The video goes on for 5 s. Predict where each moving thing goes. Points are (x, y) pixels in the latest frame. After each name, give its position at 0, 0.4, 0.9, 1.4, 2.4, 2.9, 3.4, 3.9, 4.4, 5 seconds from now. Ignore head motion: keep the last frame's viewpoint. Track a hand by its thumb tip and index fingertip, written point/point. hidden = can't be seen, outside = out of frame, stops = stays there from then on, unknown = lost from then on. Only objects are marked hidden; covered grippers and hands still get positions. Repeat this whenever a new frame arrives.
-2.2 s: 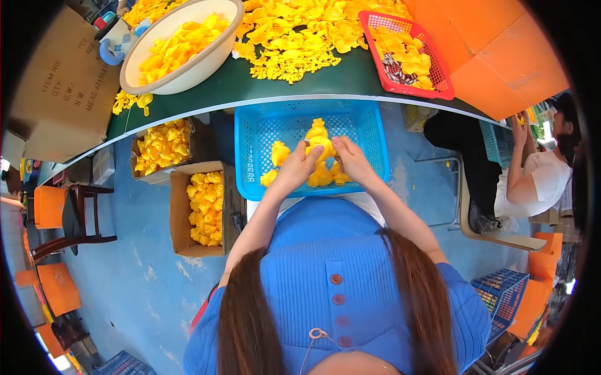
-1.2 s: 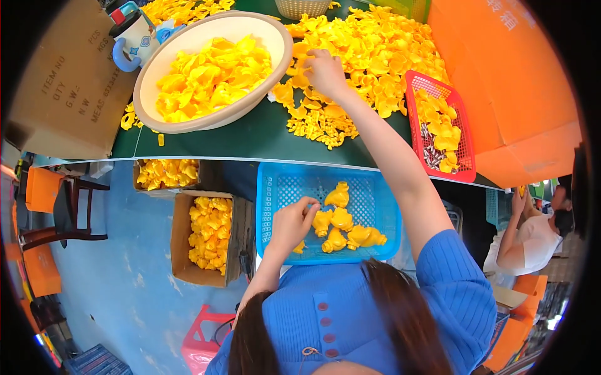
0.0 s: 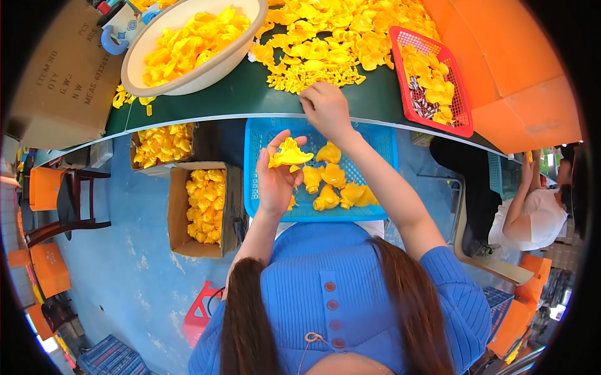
yellow toy body shell: (291, 155) (299, 153) (301, 152) (304, 153) (324, 174) (319, 167) (327, 168) (326, 162) (329, 164) (333, 181)
small metal pin: hidden hidden hidden hidden hidden hidden hidden hidden (430, 75) (348, 158)
tiny yellow peg: hidden (312, 97) (316, 97) (328, 87) (333, 153) (330, 151) hidden hidden hidden hidden
left hand: (260, 147)/(288, 133) (283, 155)/(291, 129) (288, 154)/(292, 131) (300, 156)/(297, 130) (339, 211)/(315, 140) (332, 192)/(314, 138) (324, 184)/(323, 143) (325, 174)/(317, 138) (320, 172)/(321, 140) (312, 183)/(336, 154)
right hand: (306, 100)/(305, 96) (316, 95)/(311, 92) (320, 99)/(327, 96) (328, 86)/(335, 77) (345, 159)/(342, 150) (347, 165)/(335, 156) (365, 168)/(351, 152) (416, 106)/(417, 103) (429, 84)/(427, 85) (358, 158)/(353, 153)

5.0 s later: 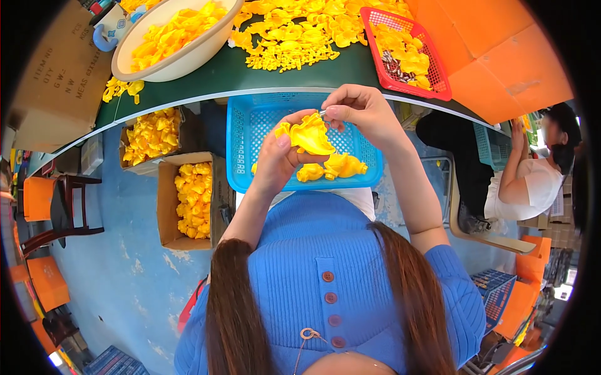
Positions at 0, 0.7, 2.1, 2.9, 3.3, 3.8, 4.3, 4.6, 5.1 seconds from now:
yellow toy body shell: (309, 135) (310, 136) (309, 129) (305, 129) (307, 126) (302, 124) (291, 119) (295, 121) (300, 125)
small metal pin: (322, 112) (321, 115) (326, 117) (323, 116) (327, 115) (320, 108) (309, 100) (313, 104) (320, 109)
curved yellow plastic piece: hidden hidden hidden hidden hidden hidden hidden (406, 50) (391, 55)
left hand: (286, 133)/(311, 113) (287, 133)/(313, 117) (306, 135)/(308, 109) (290, 132)/(308, 115) (301, 130)/(305, 110) (302, 135)/(300, 105) (291, 132)/(287, 101) (295, 134)/(290, 103) (296, 132)/(298, 106)
right hand: (331, 110)/(327, 108) (327, 115)/(327, 115) (330, 119)/(332, 115) (327, 121)/(327, 119) (398, 44)/(397, 47) (350, 36)/(351, 32) (399, 50)/(399, 44) (401, 56)/(403, 53) (391, 49)/(387, 50)

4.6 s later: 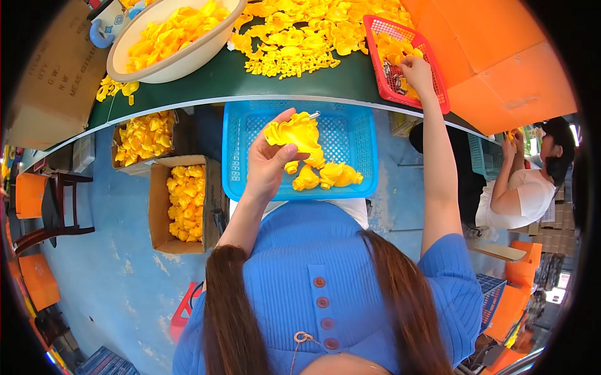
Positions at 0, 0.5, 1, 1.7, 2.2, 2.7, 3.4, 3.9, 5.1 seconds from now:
yellow toy body shell: (296, 132) (300, 136) (306, 140) (312, 142) (311, 142) (310, 143) (310, 142) (311, 144) (295, 141)
small metal pin: (315, 115) (321, 121) (327, 128) hidden hidden hidden hidden hidden (309, 152)
curved yellow plastic piece: (406, 60) (393, 67) (333, 108) (323, 120) (317, 127) (313, 128) (312, 129) (312, 135) (298, 136)
left hand: (296, 146)/(291, 113) (297, 144)/(298, 116) (301, 145)/(305, 121) (303, 147)/(311, 130) (305, 146)/(308, 127) (304, 145)/(307, 130) (303, 142)/(306, 129) (302, 139)/(304, 130) (304, 150)/(293, 124)
right hand: (401, 65)/(403, 63) (394, 61)/(389, 61) (336, 107)/(339, 93) (330, 118)/(331, 111) (325, 127)/(326, 119) (321, 129)/(323, 124) (315, 139)/(317, 125) (318, 127)/(311, 126) (308, 119)/(299, 122)

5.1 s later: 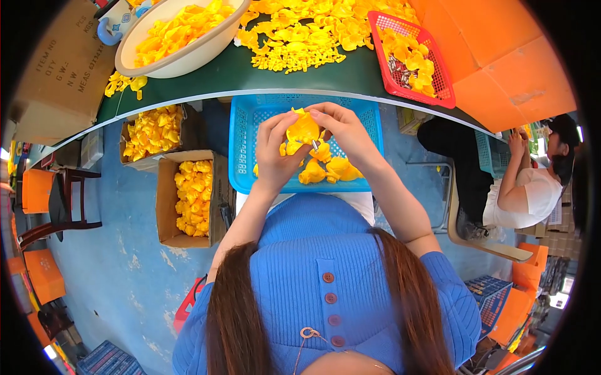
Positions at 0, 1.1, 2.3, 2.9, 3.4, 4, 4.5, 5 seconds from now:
yellow toy body shell: (300, 133) (282, 130) (286, 130) (309, 138) (310, 140) (318, 147) (319, 145) (315, 136)
matching yellow toy half shell: hidden hidden (292, 53) (324, 112) (350, 104) (330, 133) (320, 123) (327, 132)
small metal pin: (315, 144) (295, 143) (295, 142) (306, 154) (305, 156) (313, 165) (315, 161) (310, 155)
curved yellow plastic piece: (303, 128) (283, 126) (288, 126) (309, 135) (310, 138) hidden hidden hidden
left hand: (310, 143)/(298, 116) (297, 138)/(273, 116) (303, 141)/(282, 113) (322, 156)/(306, 121) (323, 160)/(310, 122) (328, 175)/(322, 129) (329, 168)/(321, 128) (325, 160)/(308, 120)
right hand: (313, 112)/(304, 115) (192, 23)/(197, 18) (292, 55)/(286, 47) (335, 128)/(332, 116) (358, 108)/(351, 97) (332, 116)/(318, 106) (331, 126)/(314, 119) (326, 155)/(321, 120)

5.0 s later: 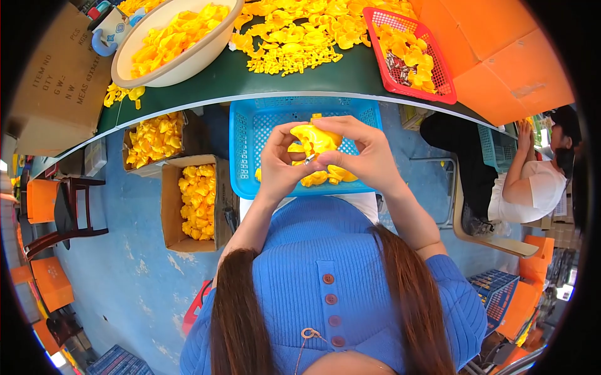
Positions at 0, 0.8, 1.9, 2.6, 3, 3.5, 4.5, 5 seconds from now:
yellow toy body shell: (313, 141) (316, 137) (312, 137) (321, 138) (319, 146) (315, 146) (326, 144) (336, 152)
matching yellow toy half shell: (325, 136) (323, 132) (315, 132) (325, 136) (322, 143) (318, 143) (329, 141) (338, 149)
small metal pin: (309, 159) (312, 153) (304, 145) (305, 131) (298, 143) (286, 144) (306, 140) (320, 149)
left hand: (324, 164)/(305, 124) (325, 160)/(307, 121) (318, 151)/(305, 121) (321, 149)/(315, 125) (325, 158)/(316, 124) (310, 153)/(307, 128) (334, 161)/(325, 145) (338, 171)/(328, 165)
right hand: (325, 160)/(318, 124) (325, 150)/(321, 121) (316, 157)/(314, 123) (313, 153)/(322, 120) (313, 163)/(319, 128) (316, 168)/(321, 127) (344, 129)/(331, 127) (328, 144)/(332, 143)

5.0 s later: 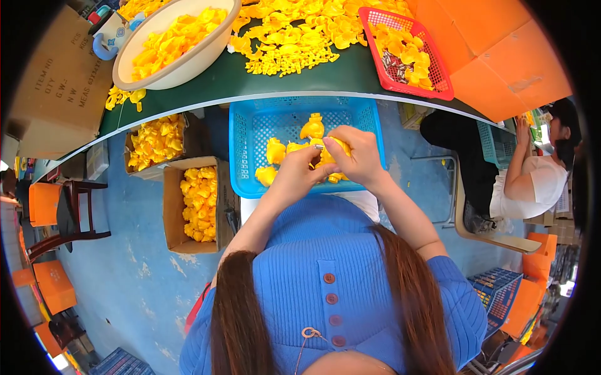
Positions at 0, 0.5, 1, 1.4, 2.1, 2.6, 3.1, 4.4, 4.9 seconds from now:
yellow toy body shell: (333, 150) (332, 152) (335, 157) (329, 156) (320, 148) (318, 154) (321, 142) stops
matching yellow toy half shell: (336, 147) (335, 150) (337, 155) (331, 155) (321, 147) (318, 153) (322, 141) stops
assembled yellow toy: hidden hidden hidden hidden hidden (305, 143) (299, 134) (292, 133) hidden
assembled yellow toy: (296, 149) (296, 149) (296, 149) (296, 149) (288, 148) (284, 147) (275, 143) (266, 141) (266, 141)
assembled yellow toy: (275, 151) (275, 151) (275, 151) (275, 151) (275, 151) (264, 152) (254, 156) stops
left hand: (337, 168)/(326, 163) (336, 170)/(319, 174) (337, 172)/(324, 177) (337, 171)/(315, 178) (326, 163)/(309, 155) (314, 178)/(305, 156) (294, 162)/(297, 148) (304, 147)/(304, 142) (304, 145)/(306, 137)
right hand: (325, 142)/(330, 141) (322, 145)/(326, 143) (322, 152)/(323, 148) (326, 142)/(324, 142) (325, 136)/(327, 139) (316, 166)/(317, 141) (327, 146)/(329, 127) (244, 40)/(250, 37) (250, 30)/(256, 28)

